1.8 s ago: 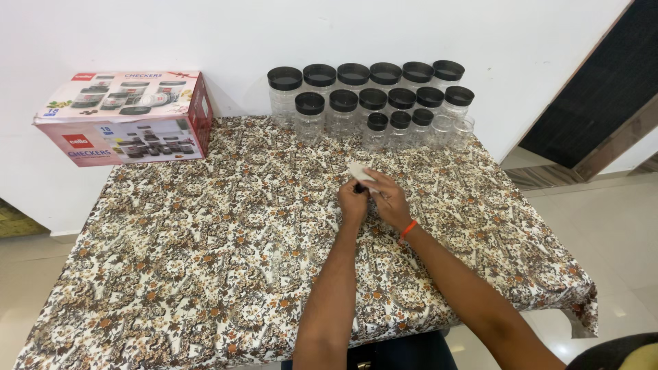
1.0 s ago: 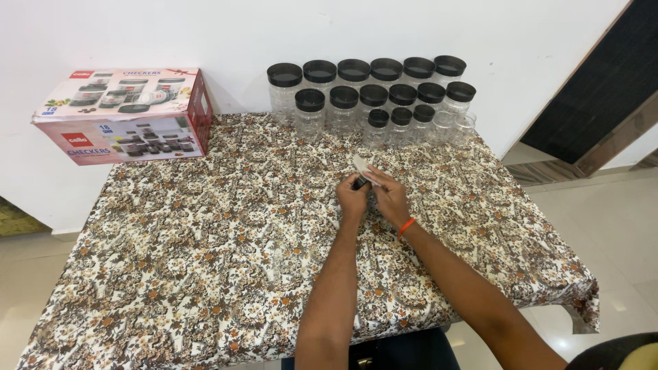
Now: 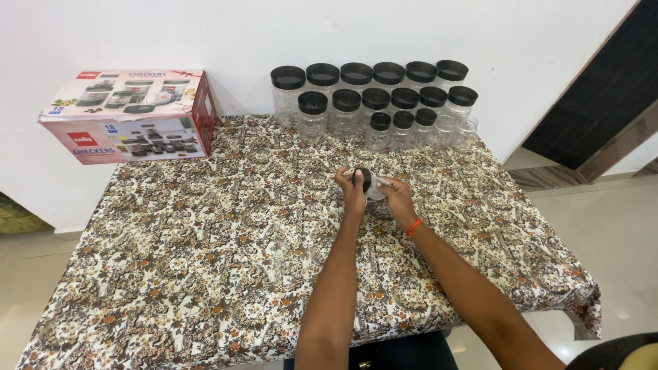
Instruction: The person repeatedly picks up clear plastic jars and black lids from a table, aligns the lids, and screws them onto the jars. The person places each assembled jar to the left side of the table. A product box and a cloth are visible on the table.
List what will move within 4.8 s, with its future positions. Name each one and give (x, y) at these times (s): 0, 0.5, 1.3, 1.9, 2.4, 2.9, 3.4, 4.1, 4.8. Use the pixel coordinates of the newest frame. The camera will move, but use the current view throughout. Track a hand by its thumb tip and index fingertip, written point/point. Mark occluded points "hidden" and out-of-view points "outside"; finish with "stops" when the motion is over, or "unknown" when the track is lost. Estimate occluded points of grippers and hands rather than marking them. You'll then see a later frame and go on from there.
grey cloth: (376, 188) (363, 188) (382, 185) (382, 190) (394, 163) (232, 292) stops
small black lid: (363, 180) (361, 182) (378, 186) (372, 184) (359, 187) (362, 183) (362, 180) (472, 147) (447, 114)
left hand: (355, 173)/(347, 171) (347, 174)/(367, 174) (370, 178)/(384, 183) (366, 175)/(376, 174) (351, 179)/(361, 185) (353, 174)/(363, 185) (344, 172)/(363, 173) (383, 185)/(387, 189) (384, 184)/(387, 187)
right hand: (378, 183)/(372, 178) (372, 197)/(356, 188) (380, 184)/(381, 192) (384, 186)/(385, 194) (390, 174)/(390, 175) (376, 201)/(377, 212) (375, 181)/(382, 180) (460, 146)/(478, 137) (443, 125)/(448, 103)

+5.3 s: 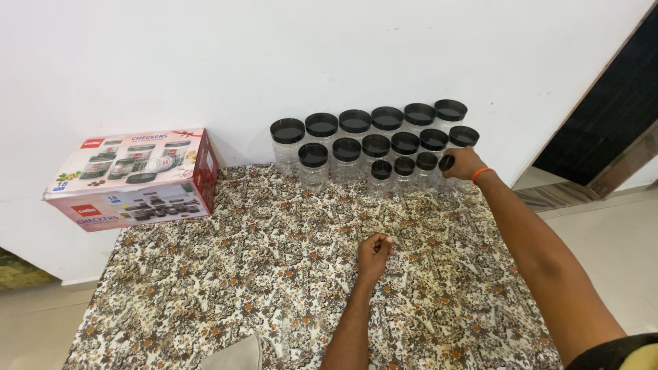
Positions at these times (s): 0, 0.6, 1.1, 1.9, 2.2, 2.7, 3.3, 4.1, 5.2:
small black lid: (447, 162) (429, 217) (377, 252) (374, 256) (376, 255) (384, 260) (400, 241) (422, 228) (337, 205)
small clear plastic jar: (445, 178) (411, 235) (362, 258) (359, 261) (361, 261) (367, 262) (378, 238) (399, 221) (333, 226)
medium clear plastic jar: (314, 176) (314, 176) (314, 176) (314, 176) (314, 176) (314, 176) (317, 174) (336, 229) (329, 248)
medium black lid: (313, 154) (313, 154) (313, 154) (313, 154) (313, 154) (313, 154) (316, 154) (336, 204) (284, 237)
left hand: (391, 239)/(394, 245) (418, 263)/(386, 227) (367, 274)/(359, 242) (364, 275)/(359, 245) (364, 277)/(361, 245) (365, 276)/(370, 248) (335, 175)/(308, 143) (346, 224)/(327, 200) (292, 247)/(280, 237)
right hand: (443, 178)/(444, 157) (427, 235)/(419, 210) (375, 272)/(369, 240) (382, 267)/(380, 234) (382, 264)/(375, 240) (385, 244)/(383, 264) (390, 243)/(392, 235) (412, 227)/(419, 226) (327, 222)/(334, 195)

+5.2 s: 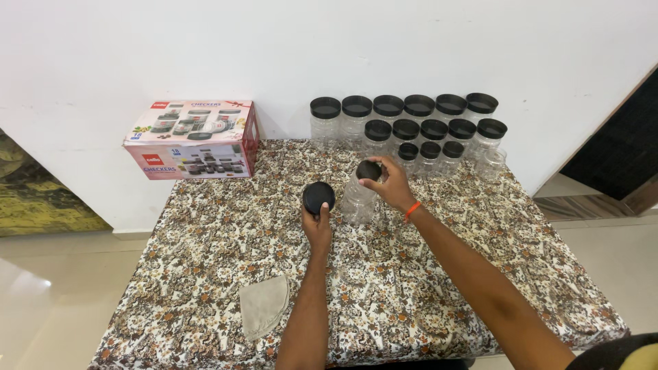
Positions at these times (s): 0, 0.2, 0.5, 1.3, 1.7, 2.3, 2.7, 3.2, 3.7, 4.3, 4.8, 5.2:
small black lid: (369, 171) (363, 184) (363, 194) hidden hidden hidden hidden hidden hidden hidden hidden hidden
small clear plastic jar: (364, 187) (360, 200) (360, 209) hidden hidden hidden hidden hidden hidden hidden hidden hidden
medium clear plastic jar: (358, 207) (358, 207) (358, 207) (358, 207) (358, 208) (374, 211) stops
medium black lid: (318, 197) (317, 199) (322, 198) (362, 185) (365, 191) (398, 208) (395, 209) (394, 208) (397, 209) stops
left hand: (325, 203)/(314, 196) (324, 205)/(312, 197) (329, 205)/(319, 198) (362, 222)/(331, 198) (375, 220)/(352, 190) (370, 232)/(369, 198) (370, 232)/(374, 201) (368, 230)/(379, 202) (373, 230)/(381, 202) stops
right hand: (359, 184)/(367, 162) (357, 198)/(361, 170) (360, 202)/(363, 181) (360, 204)/(358, 169) (365, 210)/(361, 178) (394, 229)/(394, 193) (393, 232)/(393, 193) (395, 227)/(394, 195) (400, 227)/(400, 195) (399, 229)/(396, 195) (407, 222)/(403, 193) (403, 225)/(403, 193)

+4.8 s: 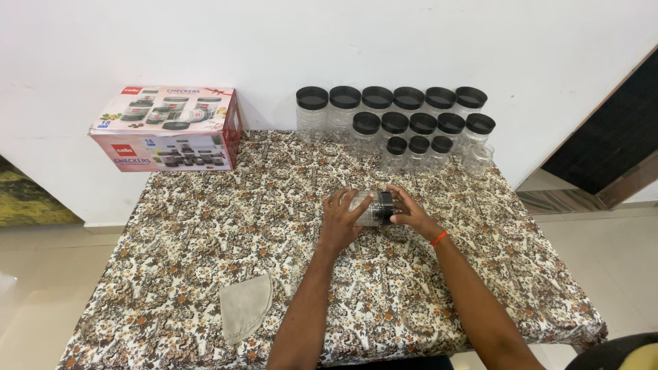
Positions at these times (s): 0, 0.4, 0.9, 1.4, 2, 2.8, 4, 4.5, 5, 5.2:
medium clear plastic jar: (361, 208) (363, 208) (366, 210) (364, 209) (363, 209) (364, 205) (381, 183) (390, 179) stops
medium black lid: (386, 207) (387, 207) (388, 210) (387, 209) (386, 209) (382, 201) (403, 193) (408, 193) stops
large clear plastic jar: (311, 123) (311, 123) (311, 123) (311, 123) (311, 123) (311, 123) (317, 116) (331, 156) (334, 193) (334, 196)
large black lid: (313, 98) (313, 98) (313, 98) (313, 98) (313, 98) (313, 98) (317, 90) (327, 127) (330, 166) (332, 170)
left hand: (361, 227)/(370, 199) (360, 226)/(370, 199) (365, 229)/(374, 202) (364, 228)/(373, 200) (364, 228)/(372, 200) (361, 226)/(368, 186) (330, 115)/(310, 93) (339, 156)/(315, 131) (341, 194)/(315, 166) (343, 190)/(317, 169)
right hand: (395, 218)/(390, 188) (391, 221)/(390, 188) (396, 195)/(393, 215) (400, 198)/(386, 203) (400, 194)/(389, 192) (377, 211)/(381, 187) (396, 194)/(402, 182) (406, 192)/(411, 183) stops

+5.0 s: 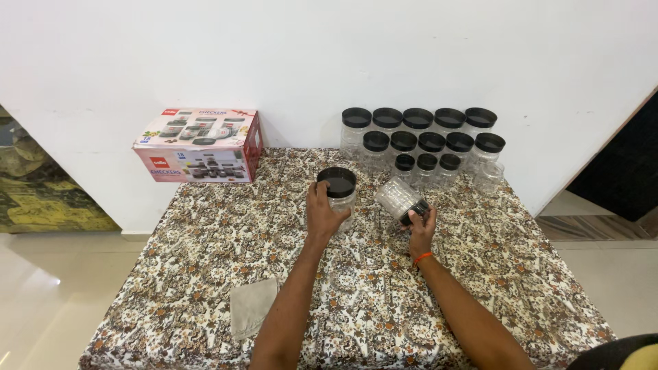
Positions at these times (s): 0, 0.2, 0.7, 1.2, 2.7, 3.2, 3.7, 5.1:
medium clear plastic jar: (396, 198) (396, 199) (381, 174) (337, 187) (368, 219) hidden hidden hidden
medium black lid: (415, 213) (415, 212) (409, 174) (347, 165) (388, 223) hidden hidden hidden
large clear plastic jar: (340, 208) (341, 211) (334, 207) (334, 207) (366, 219) (360, 215) (338, 214) (356, 215)
large black lid: (336, 182) (337, 185) (291, 186) (271, 203) (329, 204) (361, 197) (340, 191) (381, 215)
left hand: (347, 209)/(325, 182) (350, 206)/(326, 185) (298, 195)/(295, 195) (279, 211)/(278, 209) (333, 212)/(335, 215) (348, 192)/(350, 200) (339, 191)/(329, 193) (357, 233)/(357, 206)
right hand: (412, 211)/(419, 204) (412, 211)/(420, 202) (397, 180)/(416, 157) (333, 181)/(347, 152) (390, 231)/(400, 205) (359, 223)/(376, 187) (335, 213)/(344, 168) (390, 205)/(388, 205)

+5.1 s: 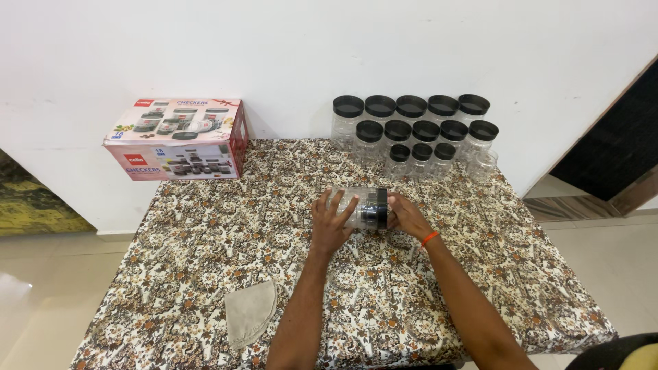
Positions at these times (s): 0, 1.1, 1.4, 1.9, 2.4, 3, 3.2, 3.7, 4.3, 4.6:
large clear plastic jar: (355, 208) (351, 202) (291, 181) (259, 165) stops
large black lid: (381, 208) (375, 197) (292, 156) (255, 142) stops
small clear plastic jar: (397, 169) (397, 169) (397, 169) (397, 169) (397, 169) (397, 169) (399, 166) (384, 211) (364, 209) (365, 212)
small black lid: (399, 152) (399, 152) (399, 152) (399, 152) (399, 152) (399, 152) (402, 151) (391, 197) (382, 206) (384, 207)
left hand: (355, 226)/(355, 198) (352, 222)/(342, 191) (308, 187)/(269, 172) (277, 171)/(240, 173) (355, 135)/(344, 111) (415, 172)/(392, 144) (409, 171)/(399, 147) (393, 219)/(388, 192) (366, 223)/(361, 196) (364, 224)/(369, 203)
right hand: (390, 197)/(385, 195) (375, 217)/(386, 182) (373, 211)/(375, 199) (371, 219)/(374, 208) (379, 213)/(381, 211) (388, 210)/(388, 210) (390, 210)/(390, 208) (389, 204)/(405, 183) (375, 216)/(390, 188) (378, 216)/(377, 196)

